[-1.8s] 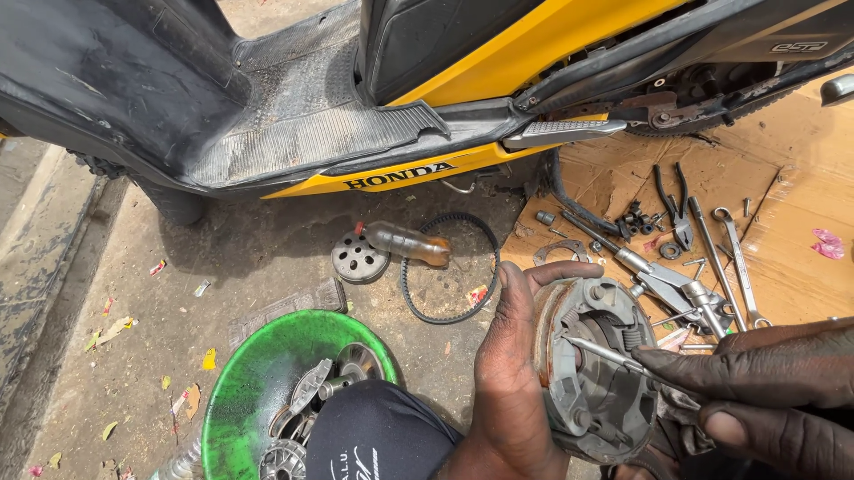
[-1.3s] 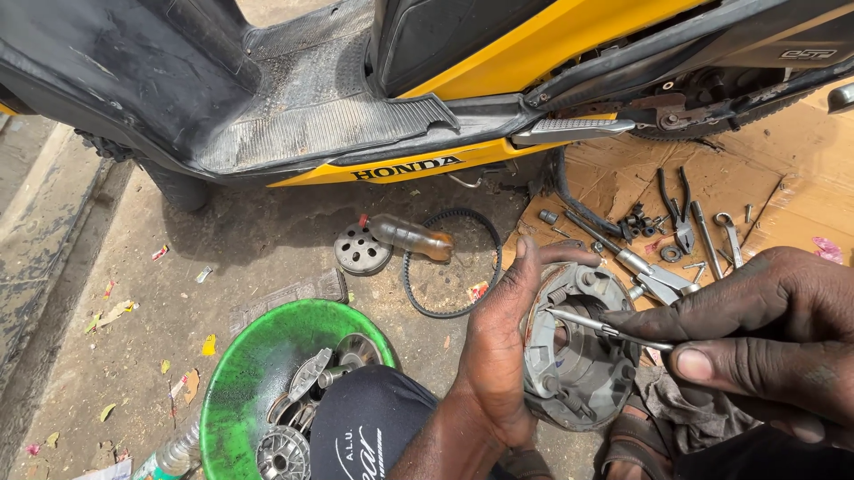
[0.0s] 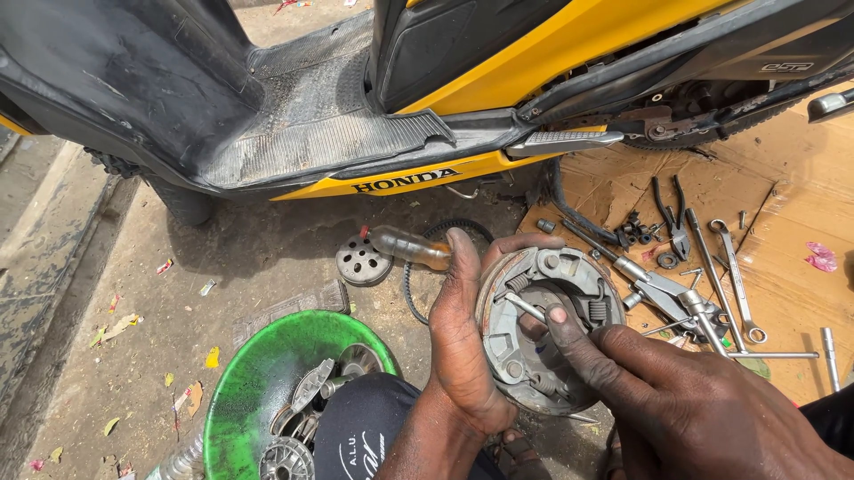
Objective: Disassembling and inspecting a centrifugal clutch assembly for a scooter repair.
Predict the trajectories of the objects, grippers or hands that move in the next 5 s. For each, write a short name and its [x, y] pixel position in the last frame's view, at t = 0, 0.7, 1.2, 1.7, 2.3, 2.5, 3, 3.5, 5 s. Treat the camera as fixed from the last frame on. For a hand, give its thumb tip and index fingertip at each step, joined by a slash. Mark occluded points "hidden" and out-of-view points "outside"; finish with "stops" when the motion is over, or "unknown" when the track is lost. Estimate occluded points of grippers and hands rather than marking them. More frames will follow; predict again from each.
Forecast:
round metal centrifugal clutch assembly: [548, 329] [563, 336] [572, 333] [564, 327] [559, 333] [564, 343] [564, 349] [561, 354] [599, 333]
green-handled flat screwdriver: [578, 340] [625, 365] [636, 359] [588, 351] [584, 343] [588, 346] [587, 338] [589, 330] [711, 341]
left hand: [443, 236]/[546, 245] [476, 252]/[560, 252] [490, 248]/[574, 250] [482, 242]/[560, 250] [457, 236]/[563, 249] [450, 234]/[575, 257] [449, 235]/[577, 262] [451, 238]/[578, 265] [576, 313]/[570, 242]
right hand: [641, 426]/[567, 335] [648, 406]/[595, 352] [657, 400]/[605, 345] [634, 433]/[579, 358] [632, 442]/[570, 337] [641, 437]/[575, 336] [638, 450]/[574, 335] [653, 429]/[581, 325] [636, 328]/[632, 309]

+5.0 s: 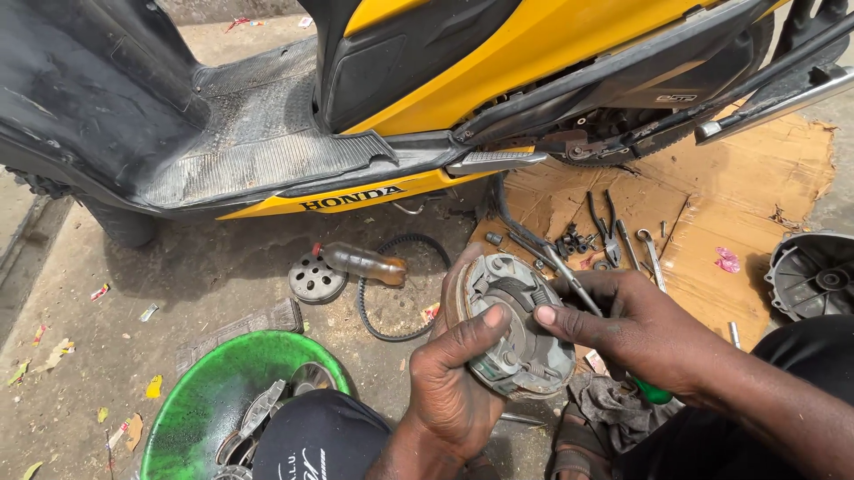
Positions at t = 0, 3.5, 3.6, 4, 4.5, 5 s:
round metal centrifugal clutch assembly: [514, 327] [430, 322] [420, 319] [438, 336] [427, 349] [451, 354]
green-handled flat screwdriver: [607, 329] hidden hidden [530, 367] [507, 366] [539, 344]
left hand: [482, 306]/[488, 248] [340, 276]/[412, 249] [329, 274]/[409, 247] [357, 293]/[412, 261] [347, 308]/[410, 261] [401, 287]/[449, 275]

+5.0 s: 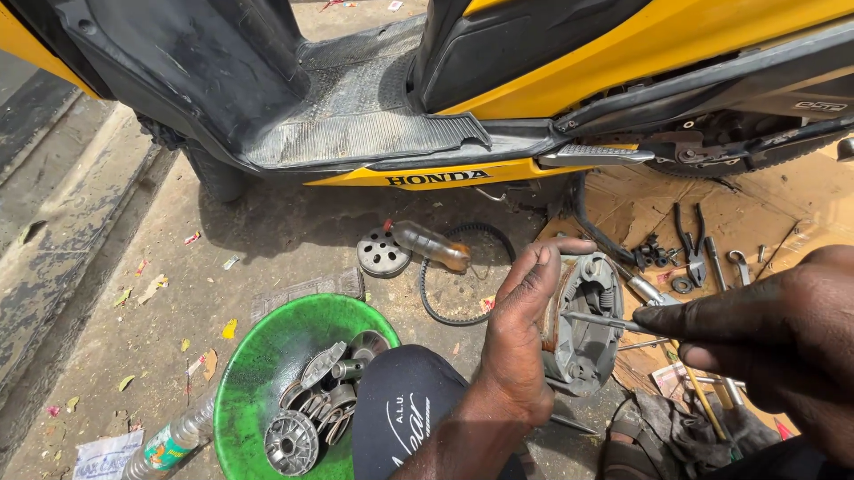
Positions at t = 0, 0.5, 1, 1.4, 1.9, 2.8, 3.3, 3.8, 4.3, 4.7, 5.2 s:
round metal centrifugal clutch assembly: [582, 321] [575, 309] [559, 299] [576, 320] [608, 377] [630, 423] [619, 417] [629, 434] [632, 434] [632, 435] [645, 443]
green-handled flat screwdriver: [657, 331] [603, 350] [602, 357] [638, 318] [693, 323] [716, 374] [699, 383] [698, 379] [686, 368] [680, 374] [668, 379]
left hand: [540, 249]/[586, 245] [539, 250]/[565, 240] [486, 235]/[540, 227] [511, 239]/[574, 240] [546, 264]/[630, 314] [614, 320]/[673, 374] [605, 310]/[657, 371] [623, 325]/[683, 381] [618, 330]/[664, 378] [630, 364]/[663, 380] [600, 443]/[663, 408]
right hand: [693, 361]/[654, 330] [631, 449]/[602, 346] [638, 419]/[603, 350] [668, 361]/[638, 305] [744, 361]/[693, 321] [722, 399]/[721, 363] [710, 407]/[698, 385] [724, 415]/[705, 366] [695, 398]/[697, 367] [684, 401]/[682, 374] [684, 397]/[687, 367]

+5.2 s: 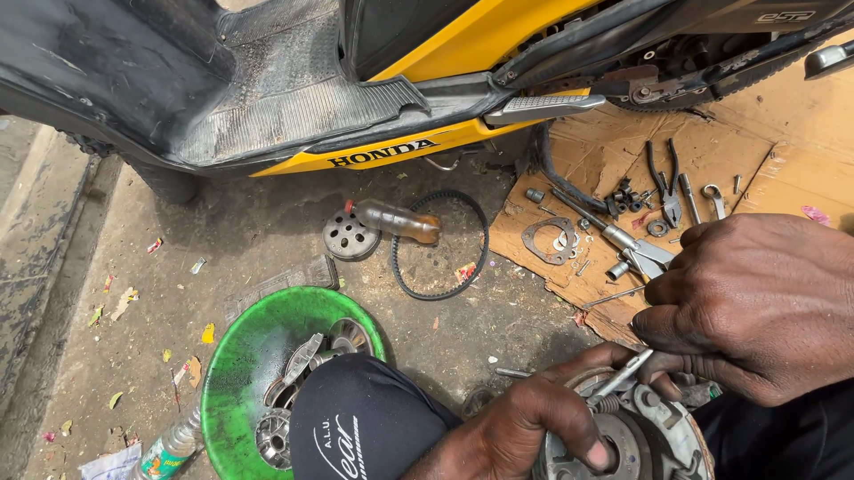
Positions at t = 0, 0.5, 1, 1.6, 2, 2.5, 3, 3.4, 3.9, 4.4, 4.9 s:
round metal centrifugal clutch assembly: [624, 433] [631, 436] [621, 413] [582, 378] [569, 359] [565, 347] [559, 327] [542, 329] [523, 326] stops
green-handled flat screwdriver: [650, 352] [646, 354] [671, 349] [636, 395] [637, 361] [633, 372] [580, 369] [578, 375] [605, 378] [607, 370] [606, 353]
left hand: [573, 442]/[643, 389] [568, 450]/[653, 374] [581, 453]/[646, 344] [491, 308]/[571, 255] [525, 311]/[577, 265] [545, 300]/[565, 261] [467, 253]/[539, 245] [425, 264]/[527, 240] [422, 271]/[503, 232] [430, 285]/[493, 230] [425, 293]/[502, 240]
right hand: [667, 371]/[669, 335] [653, 378]/[676, 345] [693, 393]/[683, 336] [664, 422]/[613, 379] [663, 384]/[600, 342] [632, 440]/[588, 326] [592, 417]/[562, 336] [610, 438]/[557, 339] [656, 430]/[604, 359] [629, 431]/[596, 363] [628, 415]/[593, 357]

